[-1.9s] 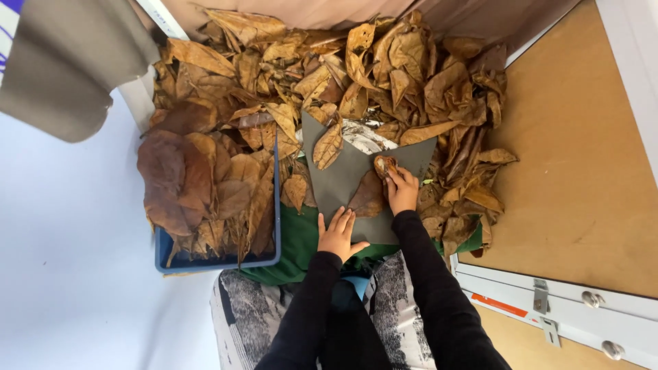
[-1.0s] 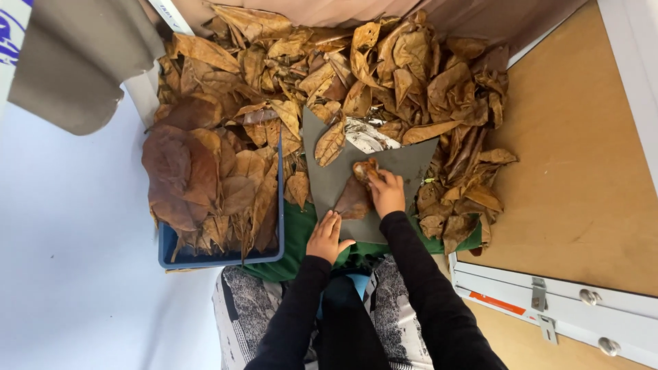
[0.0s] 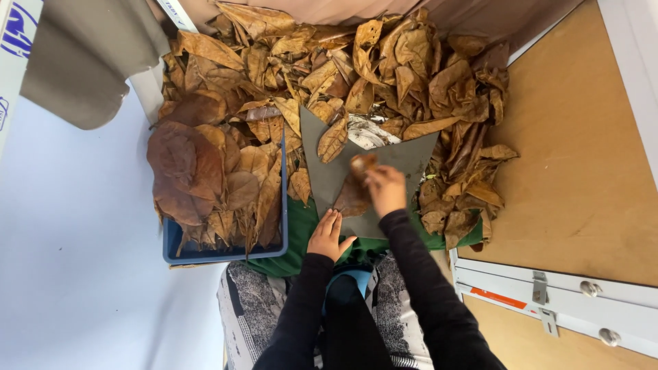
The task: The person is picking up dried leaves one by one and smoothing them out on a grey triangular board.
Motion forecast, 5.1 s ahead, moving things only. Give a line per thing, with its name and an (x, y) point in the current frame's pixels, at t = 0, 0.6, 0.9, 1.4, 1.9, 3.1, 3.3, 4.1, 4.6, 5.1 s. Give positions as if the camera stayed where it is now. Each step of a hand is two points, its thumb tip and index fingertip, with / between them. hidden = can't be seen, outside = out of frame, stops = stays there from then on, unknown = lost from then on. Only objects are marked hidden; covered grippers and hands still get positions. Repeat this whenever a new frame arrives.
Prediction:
small brown-stained wiping wad: (362, 164) (379, 158) (349, 169) (377, 165) (418, 196) (354, 178) (392, 163) (385, 165) (356, 173) (393, 166)
reddish-brown dried leaf: (353, 196) (357, 190) (354, 191) (355, 189) (368, 187) (373, 183) (369, 190) stops
left hand: (357, 236)/(341, 212) (358, 235)/(341, 212) (357, 233)/(341, 210) (357, 233)/(343, 209) (345, 211)/(336, 213) (347, 218)/(346, 206) stops
right hand: (368, 179)/(368, 173) (380, 169)/(381, 162) (353, 184)/(352, 178) (378, 177)/(381, 168) (415, 210)/(420, 203) (362, 189)/(358, 185) (395, 175)/(394, 167) (389, 178)/(387, 171) (365, 186)/(359, 182) (395, 179)/(395, 170)

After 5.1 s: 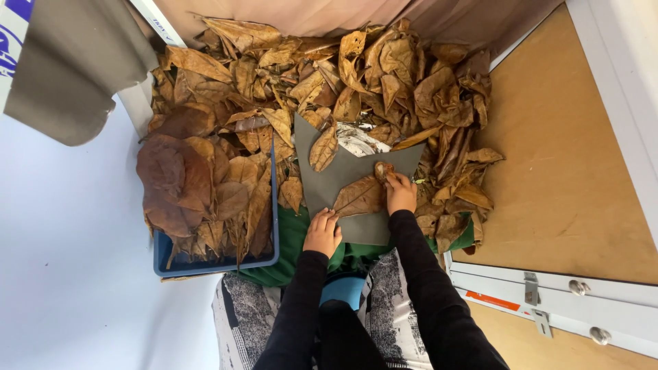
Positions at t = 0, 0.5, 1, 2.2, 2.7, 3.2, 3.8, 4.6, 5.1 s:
small brown-stained wiping wad: (383, 171) (341, 183) (393, 176) (377, 191) (378, 192) (379, 193) (436, 202) (386, 214) (362, 204)
reddish-brown dried leaf: (360, 195) (366, 190) (360, 194) (288, 187) stops
tan oval dried leaf: (435, 95) (435, 95) (435, 95) (435, 95) (442, 86) (404, 96) (383, 173) (401, 194) (392, 196)
left hand: (340, 226)/(338, 214) (334, 214)/(331, 209) (330, 213)/(329, 212) (385, 133)/(386, 119) (427, 94)/(427, 90) (394, 89)/(396, 74) (403, 158)/(410, 157) (370, 225)/(362, 221) (349, 216)/(346, 216)
right hand: (387, 183)/(386, 175) (349, 197)/(346, 190) (393, 186)/(397, 179) (377, 204)/(378, 196) (384, 202)/(383, 198) (379, 206)/(380, 198) (434, 215)/(440, 209) (389, 228)/(391, 219) (369, 218)/(367, 210)

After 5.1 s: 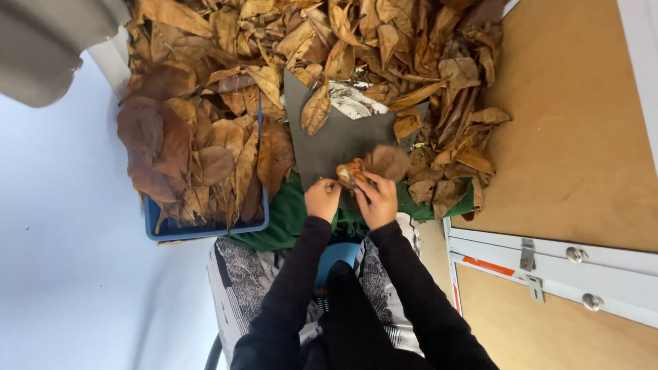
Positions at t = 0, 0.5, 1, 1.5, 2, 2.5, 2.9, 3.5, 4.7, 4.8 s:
small brown-stained wiping wad: (350, 172) (384, 140) (325, 159) (392, 132) (331, 163) (396, 118) (320, 160) (363, 125) (428, 119) (418, 127)
tan oval dried leaf: (385, 163) (358, 172) (345, 165) (352, 160) (355, 148) (352, 154) (355, 148) (347, 156) (374, 133) (367, 161)
left hand: (339, 185)/(336, 186) (332, 186)/(326, 191) (326, 180)/(320, 182) (326, 180)/(322, 188) (327, 178)/(323, 188) (328, 179)/(323, 188) (327, 180)/(322, 188) (328, 178)/(323, 186) (338, 157)/(342, 150) (334, 175)/(340, 170)
right hand: (357, 186)/(354, 177) (389, 153)/(387, 145) (337, 173)/(331, 169) (394, 145)/(395, 138) (342, 174)/(336, 169) (396, 132)/(398, 124) (333, 170)/(327, 165) (369, 139)/(367, 132) (425, 139)/(431, 130) (415, 146)/(420, 137)

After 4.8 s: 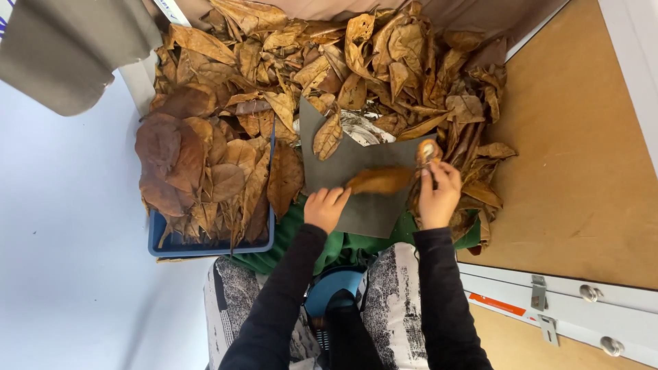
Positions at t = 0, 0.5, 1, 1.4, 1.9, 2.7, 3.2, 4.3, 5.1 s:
small brown-stained wiping wad: (429, 153) (346, 173) (374, 152) (342, 172) (386, 156) (407, 158) (364, 164) (420, 158) (394, 181)
tan oval dried leaf: (380, 181) (373, 185) (361, 187) (371, 180) (364, 186) (368, 185) (355, 183) (357, 176) (359, 182)
left hand: (345, 195)/(351, 190) (335, 210)/(338, 207) (337, 207)/(336, 206) (335, 207)/(334, 208) (337, 208)/(335, 208) (337, 210)/(334, 210) (334, 211)/(331, 212) (333, 211)/(331, 209) (327, 203)/(326, 203)
right hand: (425, 171)/(430, 162) (356, 188)/(352, 182) (378, 168)/(378, 161) (350, 184)/(347, 181) (389, 169)/(389, 162) (405, 174)/(408, 167) (369, 178)/(368, 173) (417, 171)/(420, 164) (393, 194)/(397, 187)

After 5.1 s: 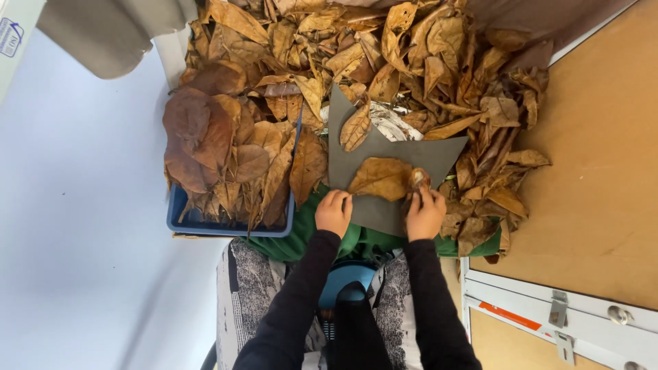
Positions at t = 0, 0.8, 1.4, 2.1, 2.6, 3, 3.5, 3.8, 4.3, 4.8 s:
small brown-stained wiping wad: (418, 180) (403, 186) (402, 188) (405, 186) (407, 186) (407, 187) (409, 189) (426, 194) (410, 178) (359, 181)
reddish-brown dried leaf: (308, 164) (308, 164) (212, 108) (187, 129) stops
tan oval dried leaf: (381, 178) (216, 109) stops
golden-yellow dried leaf: (421, 38) (421, 38) (421, 38) (421, 38) (421, 38) (424, 35) (423, 1) (389, 113) (378, 187) (384, 170)
left hand: (349, 196)/(348, 197) (281, 180)/(267, 179) (196, 141)/(197, 153) (418, 68)/(417, 60) (413, 83)/(408, 70) (414, 62)/(414, 67) outside (350, 115)/(348, 120) (352, 190)/(347, 179) (355, 203)/(355, 193)
right hand: (416, 193)/(421, 186) (400, 198)/(403, 192) (400, 200)/(403, 194) (403, 199)/(407, 192) (405, 198)/(408, 190) (405, 200)/(407, 192) (407, 204)/(412, 196) (419, 207)/(426, 201) (407, 195)/(411, 187) (369, 190)/(366, 186)

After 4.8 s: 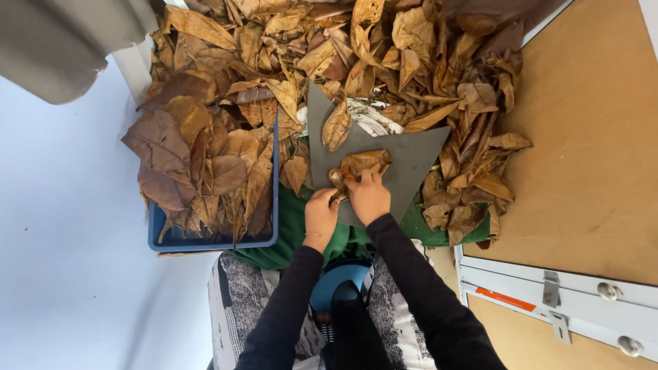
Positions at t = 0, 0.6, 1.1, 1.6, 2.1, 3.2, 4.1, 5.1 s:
small brown-stained wiping wad: (340, 178) (395, 139) (365, 156) (367, 140) (401, 164) (394, 150) (398, 155) (439, 154)
golden-yellow dried leaf: (365, 164) (368, 178) (362, 182) (362, 181) (371, 181) (369, 180) (370, 180) (383, 176)
left hand: (338, 201)/(337, 190) (341, 202)/(346, 195) (346, 201)/(347, 201) (345, 200)/(347, 199) (345, 200)/(345, 202) (345, 200)/(343, 201) (344, 201)/(342, 203) (354, 187)/(347, 187)
right hand: (351, 186)/(347, 183) (399, 155)/(400, 145) (374, 168)/(369, 163) (375, 157)/(371, 150) (401, 179)/(401, 172) (395, 164)/(395, 156) (398, 167)/(399, 160) (436, 170)/(441, 162)

